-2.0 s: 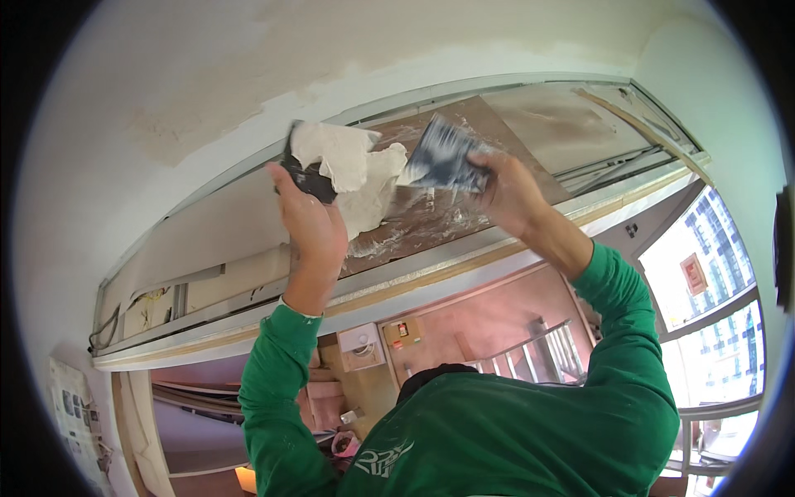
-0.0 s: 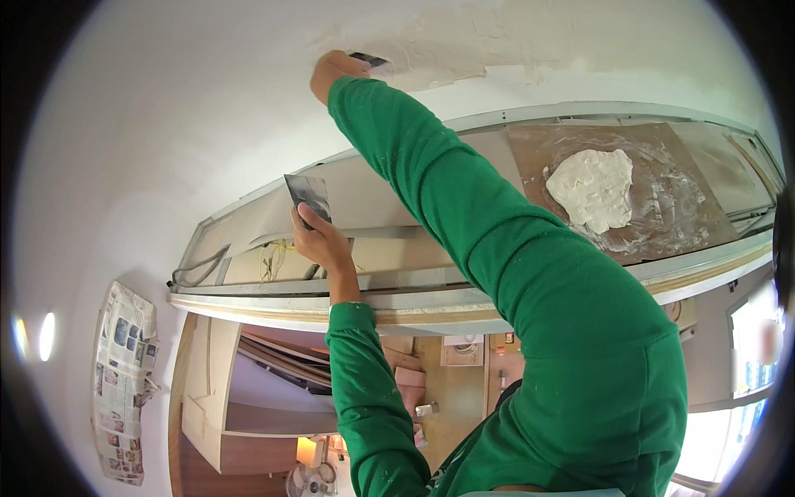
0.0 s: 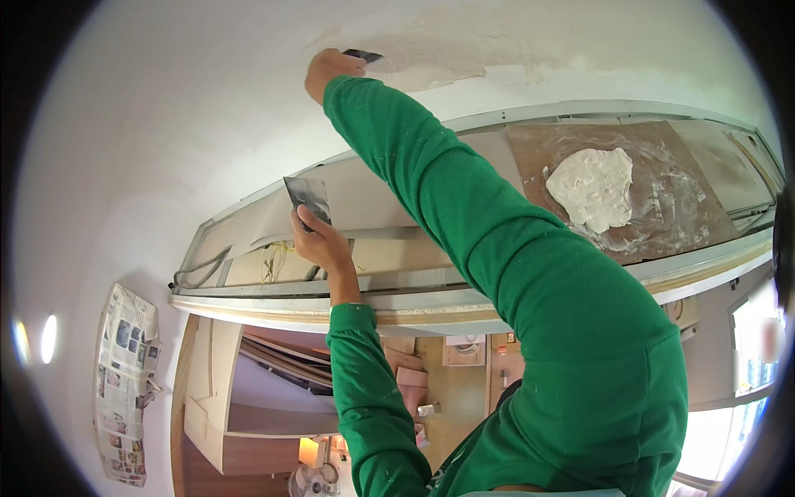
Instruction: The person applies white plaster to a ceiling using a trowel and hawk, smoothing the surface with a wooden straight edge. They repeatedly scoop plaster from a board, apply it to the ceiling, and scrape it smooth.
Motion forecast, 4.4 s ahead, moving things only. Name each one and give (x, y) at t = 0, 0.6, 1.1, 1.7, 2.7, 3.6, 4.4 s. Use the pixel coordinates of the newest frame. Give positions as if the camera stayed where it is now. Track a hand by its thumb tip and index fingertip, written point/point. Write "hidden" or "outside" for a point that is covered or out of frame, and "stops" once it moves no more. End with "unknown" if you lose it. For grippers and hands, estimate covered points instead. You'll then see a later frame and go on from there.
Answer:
dark gray metal scraper: (308, 199) (305, 203) (308, 207) (371, 177) (505, 134) (528, 137) (593, 139)
blue metal scraper: (363, 56) (426, 98) (411, 49) (487, 45) (633, 174) (659, 136) (669, 133)
left hand: (301, 207)/(306, 208) (293, 212)/(287, 209) (297, 212)/(291, 212) (333, 185)/(357, 174) (478, 133)/(492, 128) (499, 132)/(514, 129) (552, 125)/(574, 120)
right hand: (334, 67)/(350, 71) (408, 96)/(417, 93) (378, 48)/(389, 59) (492, 50)/(479, 37) (661, 161)/(642, 159) (674, 133)/(660, 132) (682, 157)/(673, 142)

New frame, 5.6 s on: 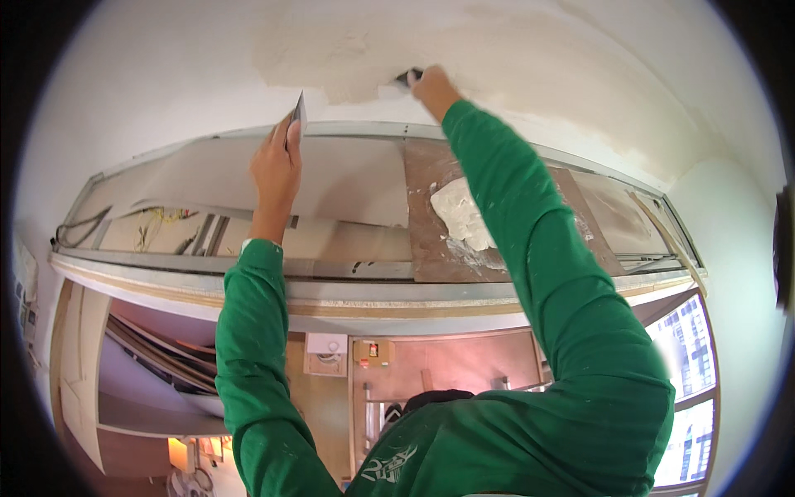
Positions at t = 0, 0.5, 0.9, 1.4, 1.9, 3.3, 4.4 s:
dark gray metal scraper: (298, 116) (291, 123) (458, 177) (499, 169) (556, 186) (323, 117) (493, 176)
blue metal scraper: (409, 78) (464, 25) (540, 176) (569, 179) (566, 231) (527, 82) (587, 172)
left hand: (306, 121)/(301, 109) (280, 119)/(287, 123) (434, 143)/(470, 147) (469, 140)/(494, 140) (543, 249)/(525, 151) (311, 118)/(307, 113) (463, 154)/(488, 158)
right hand: (422, 73)/(436, 76) (481, 19)/(470, 14) (569, 204)/(563, 173) (582, 198)/(575, 172) (597, 219)/(581, 212) (550, 93)/(537, 89) (601, 211)/(605, 180)

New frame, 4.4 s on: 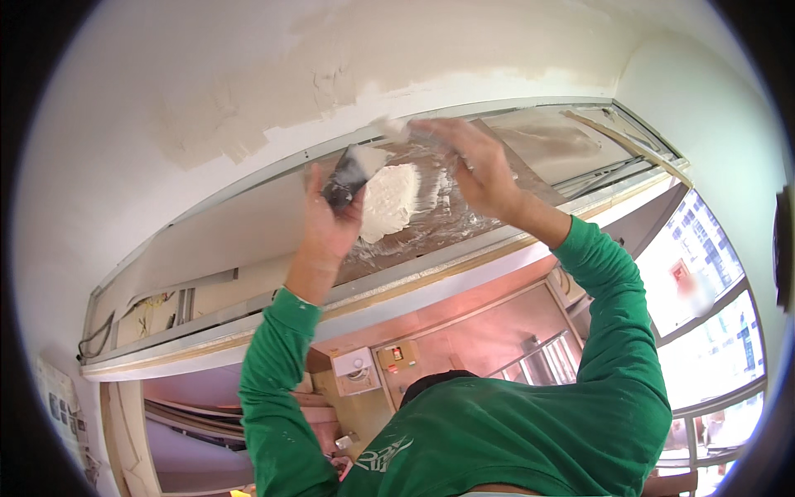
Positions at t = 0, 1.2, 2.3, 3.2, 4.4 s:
dark gray metal scraper: (352, 174) (249, 173) (329, 178) (404, 156) (397, 184)
blue metal scraper: (404, 130) (357, 102) (350, 134) (440, 126) (443, 137)
left hand: (316, 170)/(339, 161) (256, 193)/(250, 178) (282, 173)/(312, 166) (354, 154)/(382, 145) (372, 157)/(377, 170)
right hand: (450, 156)/(424, 126) (381, 95)/(372, 94) (422, 148)/(388, 124) (471, 165)/(455, 147) (478, 133)/(464, 135)

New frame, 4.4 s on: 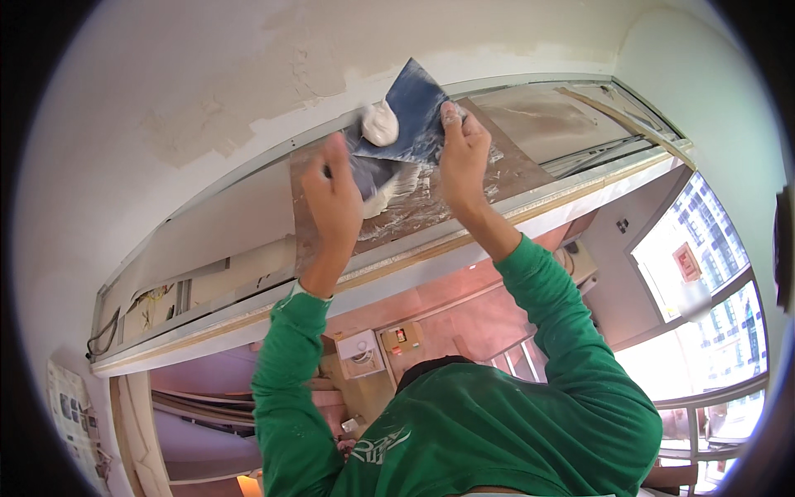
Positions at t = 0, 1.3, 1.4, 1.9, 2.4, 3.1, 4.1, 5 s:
dark gray metal scraper: (365, 169) (364, 236) stops
blue metal scraper: (410, 118) (454, 181) stops
wooden straight edge: (634, 124) (633, 122) (631, 122) (622, 83) (313, 131) (245, 155) (262, 130) (247, 109)
left hand: (334, 144)/(345, 156) (214, 268)/(202, 260) (212, 272)/(202, 267) (220, 261)/(216, 257) (229, 177)/(268, 172) (182, 199)/(191, 199) (192, 168)/(199, 172) (176, 151)/(181, 154)
right hand: (451, 112)/(437, 115) (624, 124)/(629, 122) (622, 127)/(624, 126) (636, 91)/(632, 97) (380, 103)/(376, 110) (345, 99)/(346, 105) (356, 85)/(354, 93) (341, 53)/(339, 62)

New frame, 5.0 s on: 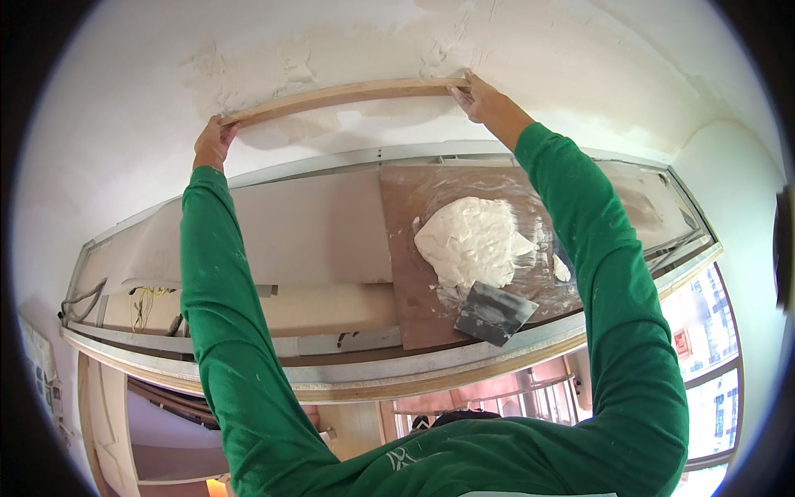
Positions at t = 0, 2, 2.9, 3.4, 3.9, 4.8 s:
wooden straight edge: (342, 93) (357, 141) (328, 85) (326, 56) (316, 13) (368, 134)
left hand: (218, 115)/(223, 120) (238, 160)/(247, 166) (218, 105)/(224, 111) (204, 87)/(210, 94) (180, 52)/(188, 56) (241, 152)/(250, 158)
right hand: (464, 70)/(456, 79) (470, 121)/(465, 125) (464, 59)/(461, 66) (458, 27)/(459, 29) outside (489, 117)/(481, 123)

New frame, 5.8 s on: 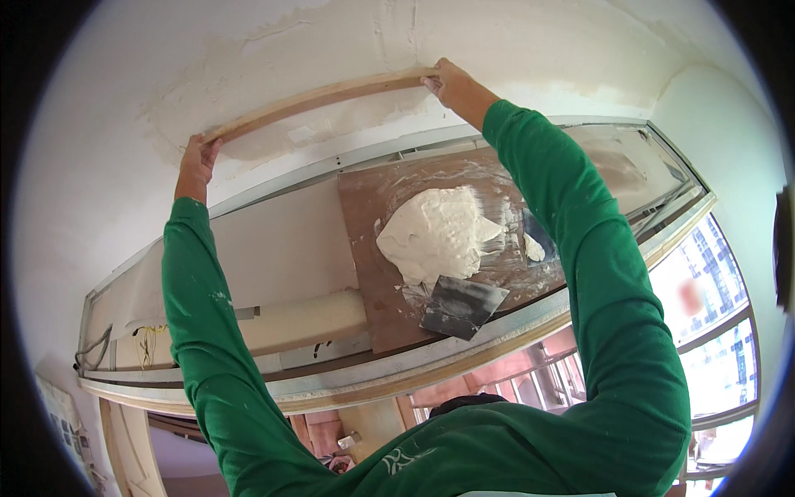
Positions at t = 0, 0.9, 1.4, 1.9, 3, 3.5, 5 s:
wooden straight edge: (318, 96) (278, 26) (270, 48) (279, 172) (235, 97) (221, 39) (273, 144)
left hand: (198, 133)/(207, 139) (146, 92)/(155, 97) (131, 135)/(139, 135) (181, 213)/(190, 215) (135, 154)/(142, 158) (103, 119)/(112, 121) (175, 191)/(182, 193)
right hand: (426, 72)/(428, 74) outside (442, 4)/(432, 13) (380, 123)/(379, 130) (357, 36)/(351, 48) outside (380, 90)/(377, 98)

